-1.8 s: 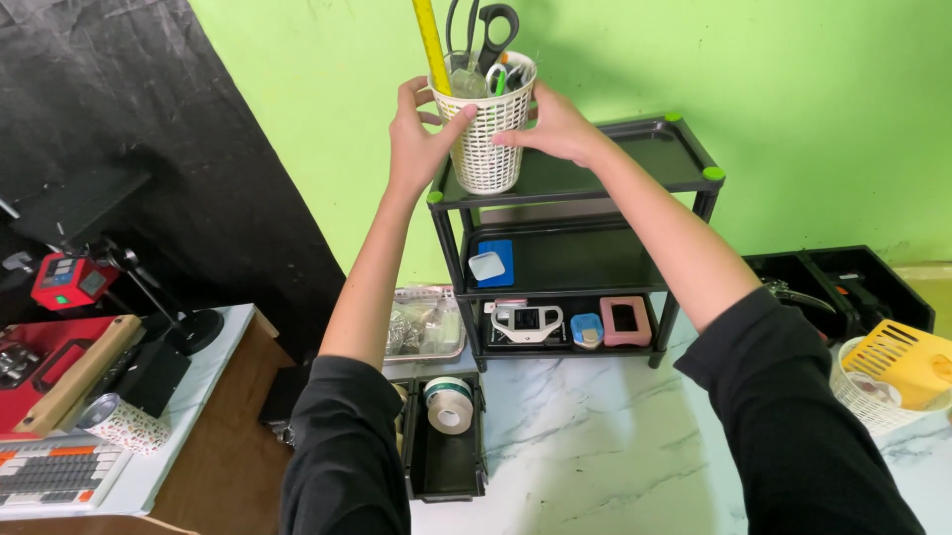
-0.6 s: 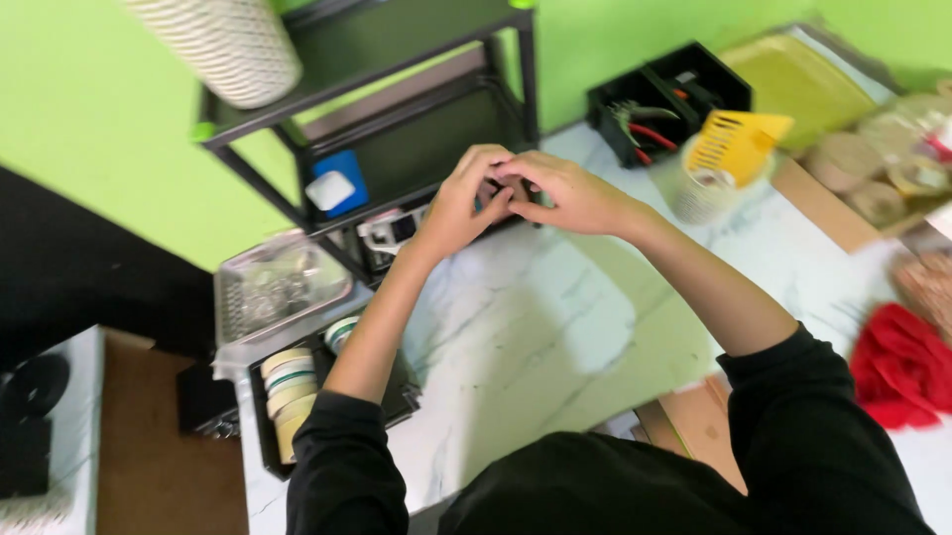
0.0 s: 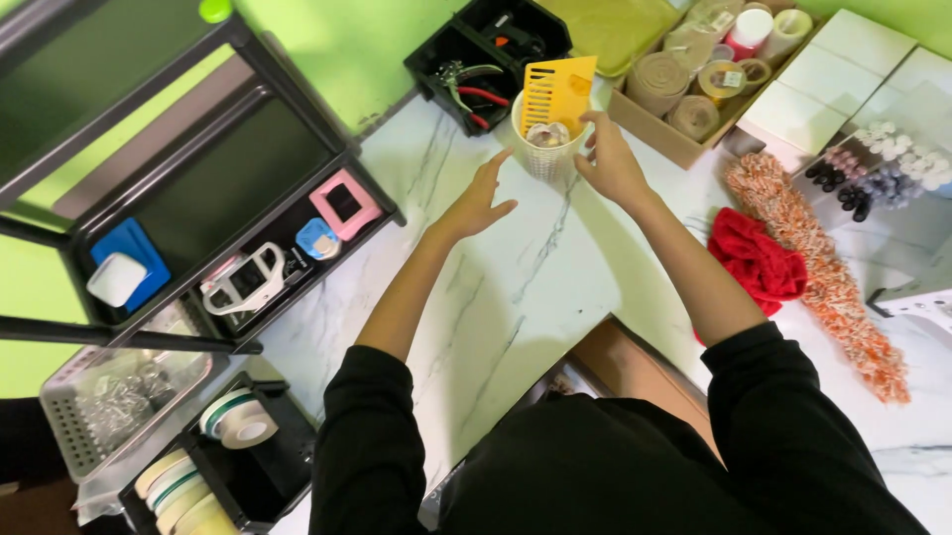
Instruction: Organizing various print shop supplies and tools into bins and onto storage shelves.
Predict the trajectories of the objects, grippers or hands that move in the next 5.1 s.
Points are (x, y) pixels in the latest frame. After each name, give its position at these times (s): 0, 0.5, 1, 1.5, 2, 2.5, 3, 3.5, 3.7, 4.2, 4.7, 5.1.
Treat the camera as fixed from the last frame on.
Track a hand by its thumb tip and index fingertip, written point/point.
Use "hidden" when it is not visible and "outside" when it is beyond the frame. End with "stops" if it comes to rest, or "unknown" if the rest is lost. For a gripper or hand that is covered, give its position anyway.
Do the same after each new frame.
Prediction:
white mesh basket with yellow stencil: (547, 141) (566, 124) (550, 127) (530, 153) (473, 135) outside outside outside outside (56, 66) hidden hidden
red cloth: (756, 260) (756, 260) (756, 260) (756, 260) (756, 260) (756, 260) (756, 260) (756, 260) (756, 260) (756, 260) (756, 260) (885, 289)
left hand: (518, 208)/(511, 153) (548, 183)/(533, 129) (530, 194)/(520, 171) (527, 205)/(486, 157) (482, 197)/(423, 134) (200, 51)/outside outside outside (28, 25)/outside (370, 196)/(349, 140) (610, 267)/(616, 247) (767, 280)/(773, 268)
right hand: (572, 164)/(579, 125) (574, 172)/(579, 156) (563, 182)/(569, 160) (532, 205)/(547, 138) (497, 188)/(497, 100) (248, 12)/outside outside outside outside (396, 200)/(330, 135) (681, 260)/(685, 214) (867, 325)/(895, 274)

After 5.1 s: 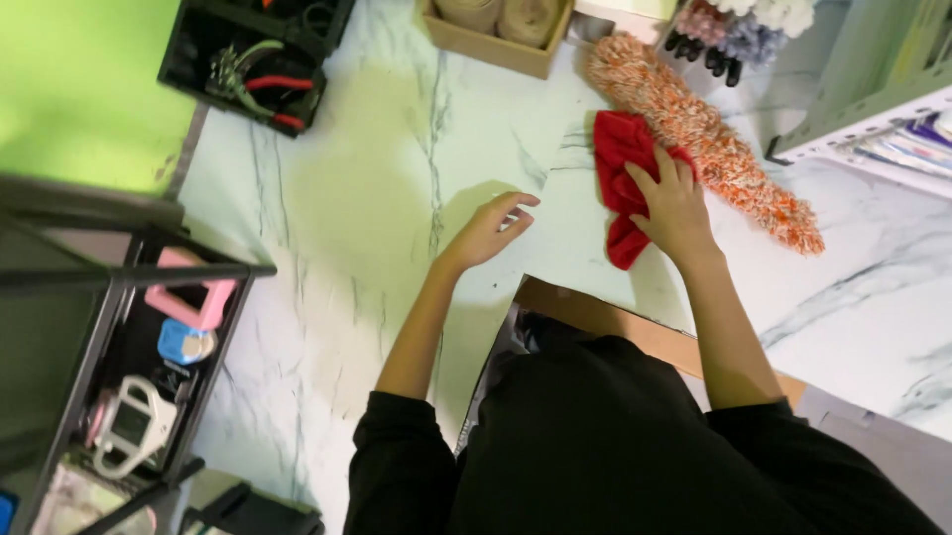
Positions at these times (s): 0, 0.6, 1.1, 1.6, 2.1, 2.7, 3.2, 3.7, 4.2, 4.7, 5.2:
red cloth: (631, 175) (729, 167) (696, 169) (696, 169) (696, 169) (540, 140) (363, 216) (338, 181) stops
orange and white fluffy duster: (702, 141) (702, 141) (729, 76) (727, 71) (707, 82) (486, 131) (384, 172) (401, 145) (449, 126) (426, 111) (426, 111)
translucent marker organizer: (736, 30) (736, 30) (736, 30) outside outside (329, 111) (213, 156) (199, 159) (192, 172) (168, 163) (144, 150)
left hand: (529, 218)/(534, 202) (624, 112)/(629, 97) outside outside outside (369, 129)/(261, 119) (254, 176)/(147, 195) (251, 179)/(168, 202) (243, 211)/(194, 213) (243, 215)/(241, 220) (272, 192)/(267, 194)
right hand: (632, 213)/(628, 162) (752, 121)/(732, 111) (735, 99)/(725, 57) (732, 91)/(713, 52) (711, 95)/(701, 67) (442, 152)/(418, 142) (327, 187)/(328, 184) (422, 145)/(408, 135) (445, 141)/(412, 109) (269, 177)/(241, 149) (273, 177)/(229, 145)

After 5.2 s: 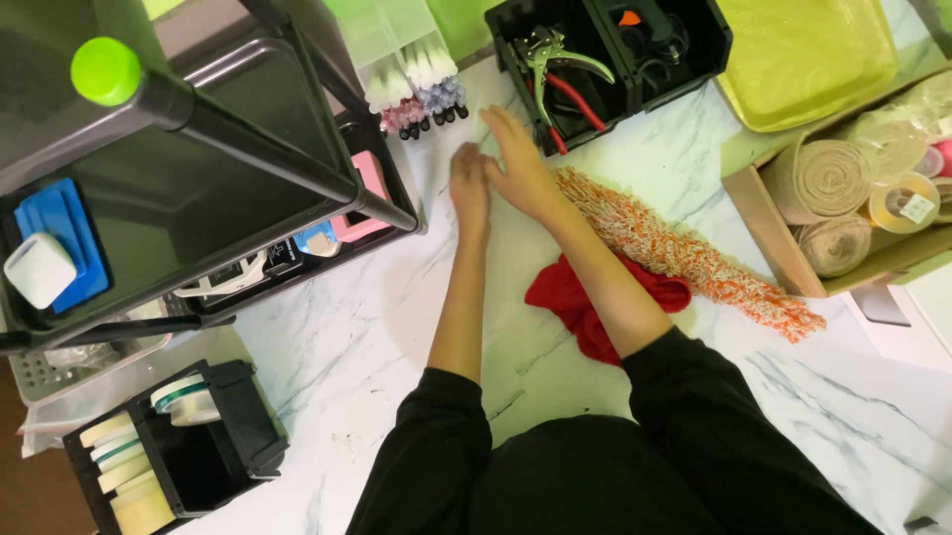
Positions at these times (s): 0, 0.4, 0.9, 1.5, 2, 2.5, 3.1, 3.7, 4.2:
red cloth: (588, 305) (588, 305) (588, 305) (588, 305) (588, 305) (588, 305) (588, 305) (694, 318) (862, 407)
orange and white fluffy duster: (684, 253) (689, 263) (768, 293) (701, 271) (674, 153) (743, 252) (745, 291) (691, 403) (950, 482)
black tool bin with pliers and glue gun: (607, 59) (606, 58) (604, 77) (590, 73) (599, 87) (572, 76) (577, 24) stops
left hand: (469, 152)/(460, 143) (556, 114)/(539, 102) (535, 133)/(516, 122) (546, 120)/(553, 129) (557, 135)/(564, 135) (538, 135)/(535, 134) (612, 258)/(595, 198) (639, 295)/(650, 264) (830, 407)/(847, 369)
right hand: (494, 161)/(488, 108) (602, 238)/(605, 191) (686, 254)/(705, 212) (698, 295)/(698, 256) (647, 175)/(650, 151) (738, 305)/(746, 280) (735, 329)/(746, 308) (679, 419)/(681, 390) outside

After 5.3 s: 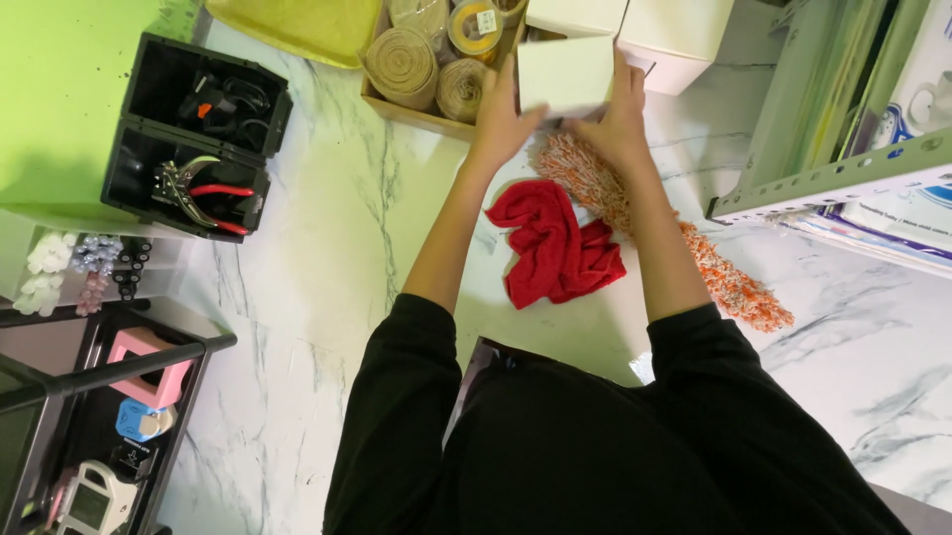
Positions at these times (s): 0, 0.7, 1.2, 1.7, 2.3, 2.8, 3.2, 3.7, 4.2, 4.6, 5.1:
small white drawer box: (565, 77) (514, 130) (340, 269) (366, 266) (366, 266) (366, 266) (366, 266) hidden hidden hidden hidden
left hand: (544, 106)/(507, 53) (493, 199)/(434, 138) (324, 342)/(258, 317) (268, 464)/(227, 447) outside outside outside outside outside outside outside
right hand: (570, 125)/(614, 43) (522, 184)/(531, 94) (340, 323)/(305, 267) (294, 475)/(230, 460) outside outside outside outside outside outside outside

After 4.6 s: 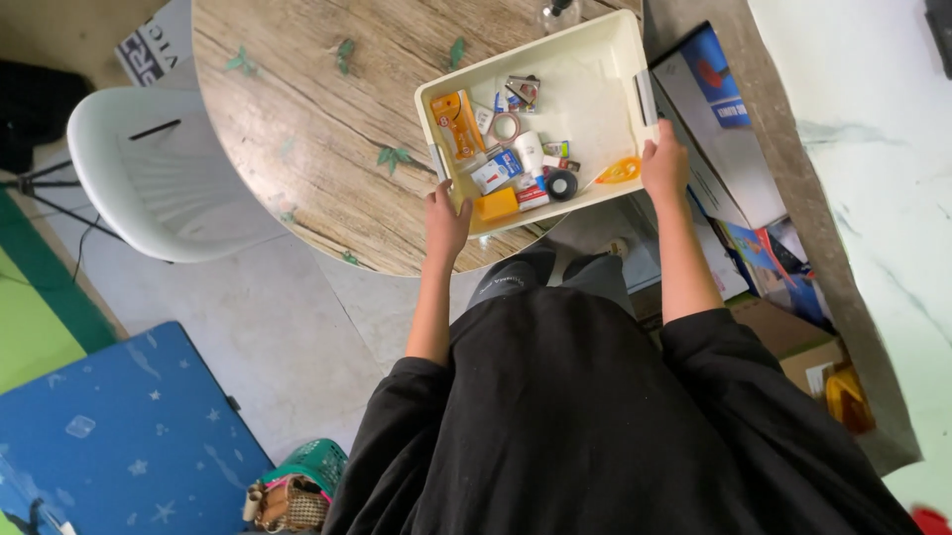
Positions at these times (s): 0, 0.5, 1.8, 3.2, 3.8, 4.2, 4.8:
cream plastic tray of stationery: (538, 126) (610, 88) stops
stack of translucent white plastic cases: (588, 107) (588, 107) (631, 93) (581, 109) (604, 87) (629, 85) (632, 93)
left hand: (467, 200)/(446, 181) (535, 170)/(532, 147) (627, 142)/(619, 72) (558, 137)/(567, 105) (581, 123)/(579, 92) (614, 118)/(624, 49) (625, 126)/(631, 66)
right hand: (647, 142)/(661, 121) (631, 165)/(631, 143) (658, 164)/(654, 149) (637, 134)/(631, 120) (591, 127)/(623, 65) (604, 117)/(636, 63) (622, 122)/(644, 76)

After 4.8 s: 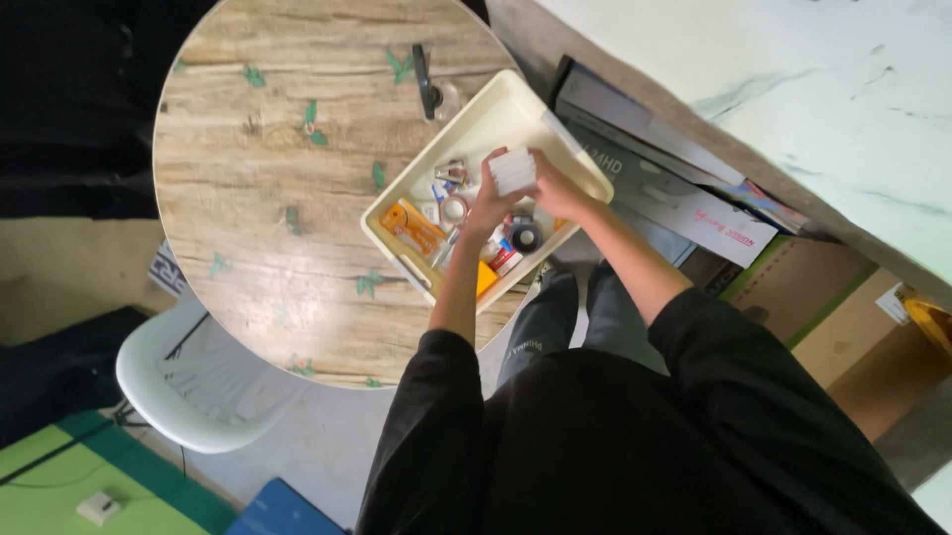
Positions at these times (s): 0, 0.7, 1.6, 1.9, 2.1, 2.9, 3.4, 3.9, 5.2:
stack of translucent white plastic cases: (512, 172) (663, 123) outside outside outside outside outside outside hidden
left hand: (526, 193)/(505, 144) (655, 167)/(632, 103) outside outside outside outside outside outside (447, 275)/(423, 260)
right hand: (522, 189)/(521, 146) (639, 183)/(705, 107) outside outside outside outside outside outside (480, 251)/(460, 227)

